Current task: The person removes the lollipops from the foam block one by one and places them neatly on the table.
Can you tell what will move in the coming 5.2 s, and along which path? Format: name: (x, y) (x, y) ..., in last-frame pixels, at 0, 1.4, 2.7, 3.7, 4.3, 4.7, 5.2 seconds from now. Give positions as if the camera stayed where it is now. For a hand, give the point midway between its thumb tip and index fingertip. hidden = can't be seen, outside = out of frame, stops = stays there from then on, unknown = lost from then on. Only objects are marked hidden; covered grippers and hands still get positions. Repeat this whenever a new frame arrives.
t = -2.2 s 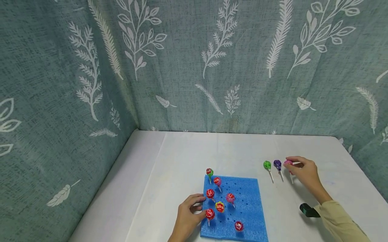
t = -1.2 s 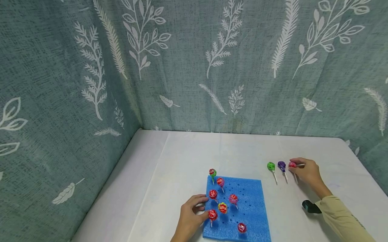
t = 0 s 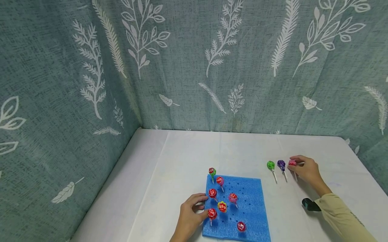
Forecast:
right hand: (283, 162) (284, 161) (260, 170) (241, 184) (232, 192) (229, 196) (224, 202)

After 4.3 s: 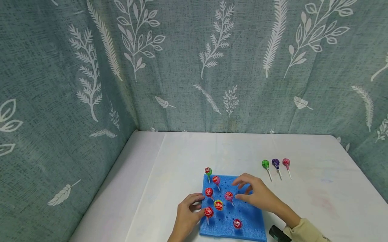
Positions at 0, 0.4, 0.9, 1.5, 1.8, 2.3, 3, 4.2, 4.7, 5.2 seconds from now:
pink lollipop: (229, 196) (229, 196) (228, 199) (229, 199) (232, 194) (241, 186) (256, 178) (280, 165) (285, 162) (290, 159)
right hand: (228, 190) (224, 194) (220, 200) (221, 199) (225, 193) (233, 186) (249, 177) (272, 165) (277, 161) (281, 157)

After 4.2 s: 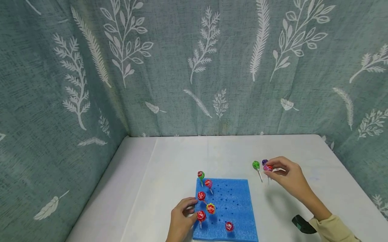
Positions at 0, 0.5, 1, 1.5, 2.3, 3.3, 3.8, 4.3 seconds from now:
pink lollipop: (268, 168) (273, 164) (278, 161) (282, 161) stops
right hand: (260, 167) (265, 163) (269, 160) (274, 158) (278, 157) stops

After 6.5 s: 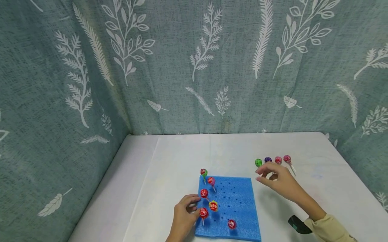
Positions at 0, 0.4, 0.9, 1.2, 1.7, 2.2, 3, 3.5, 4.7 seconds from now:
purple lollipop with green stick: (232, 224) (232, 224) (232, 224) (232, 224) (232, 224) (231, 223) (231, 217) (234, 208) (259, 186)
right hand: (251, 175) (243, 185) (237, 196) (234, 202) (226, 214) (222, 220) (223, 217) (227, 208) (251, 185)

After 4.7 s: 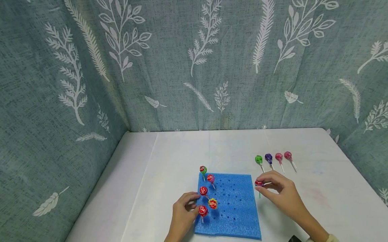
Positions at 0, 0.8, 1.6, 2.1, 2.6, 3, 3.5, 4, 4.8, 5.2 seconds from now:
purple lollipop with green stick: (259, 184) (274, 174) (288, 166) (292, 161) (295, 159) (299, 157) (301, 157) (301, 155) (298, 155) (297, 155)
right hand: (251, 183) (266, 174) (278, 165) (283, 161) (286, 159) (290, 156) stops

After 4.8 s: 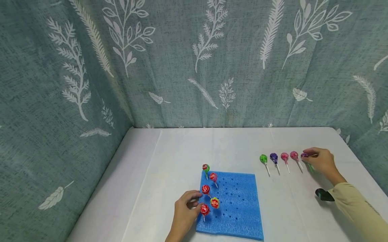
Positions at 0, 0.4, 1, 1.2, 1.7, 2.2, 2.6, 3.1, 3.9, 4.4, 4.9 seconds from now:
right hand: (297, 155) (297, 154) (298, 153) (298, 154) (299, 155) (299, 153) (293, 149) (278, 153) (249, 169) (239, 174) (230, 176)

